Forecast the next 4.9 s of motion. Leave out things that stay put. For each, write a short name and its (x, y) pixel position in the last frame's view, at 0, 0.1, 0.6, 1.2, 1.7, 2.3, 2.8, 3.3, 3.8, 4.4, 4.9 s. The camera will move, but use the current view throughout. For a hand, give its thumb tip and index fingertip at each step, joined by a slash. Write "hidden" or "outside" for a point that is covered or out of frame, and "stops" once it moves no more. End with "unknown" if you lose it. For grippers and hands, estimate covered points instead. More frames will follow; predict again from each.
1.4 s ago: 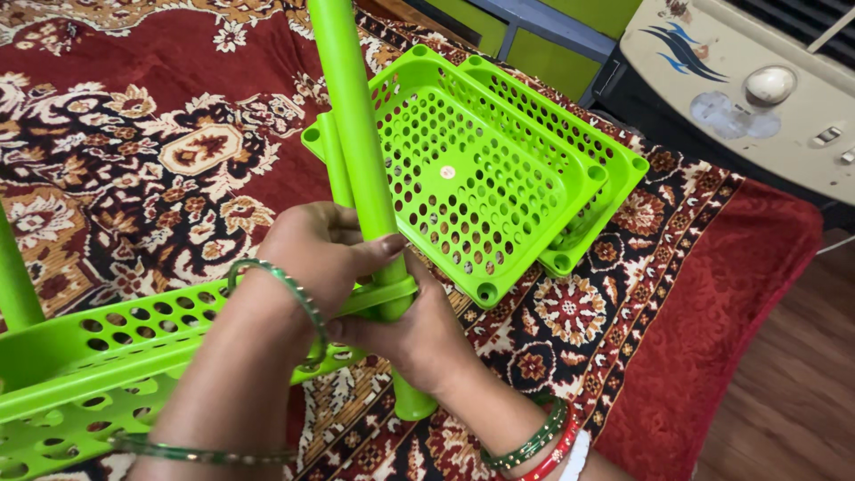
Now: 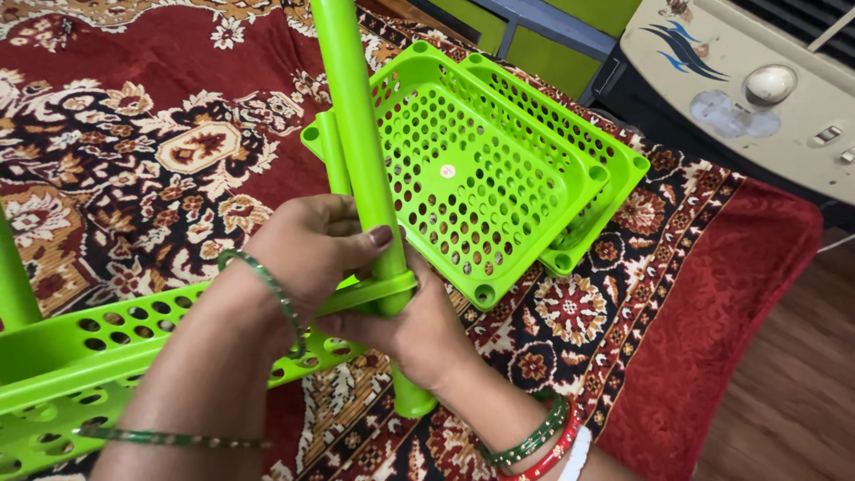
left hand: (391, 231)/(394, 225) (397, 222)/(382, 228) (394, 221)/(388, 230) (423, 233)/(384, 236) (416, 249)/(360, 240) (390, 253)/(384, 249) (401, 245)/(389, 239) (411, 236)/(357, 229) (392, 232)/(390, 228) (422, 226)/(353, 212) (398, 224)/(388, 221)

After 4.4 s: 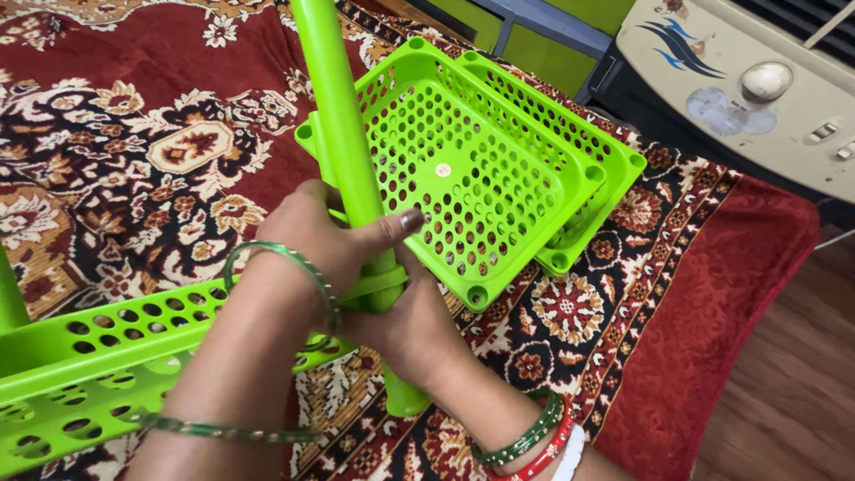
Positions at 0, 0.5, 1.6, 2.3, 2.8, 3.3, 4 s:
green perforated rack tray with legs: (142, 362) (137, 361) (142, 360) (147, 354) (122, 361) (143, 358) (146, 360)
left hand: (417, 224)/(347, 210) (391, 221)/(382, 219) (412, 236)/(350, 217) (408, 240)/(342, 238) (386, 242)/(380, 229) (413, 243)/(341, 218) (400, 239)/(334, 221)

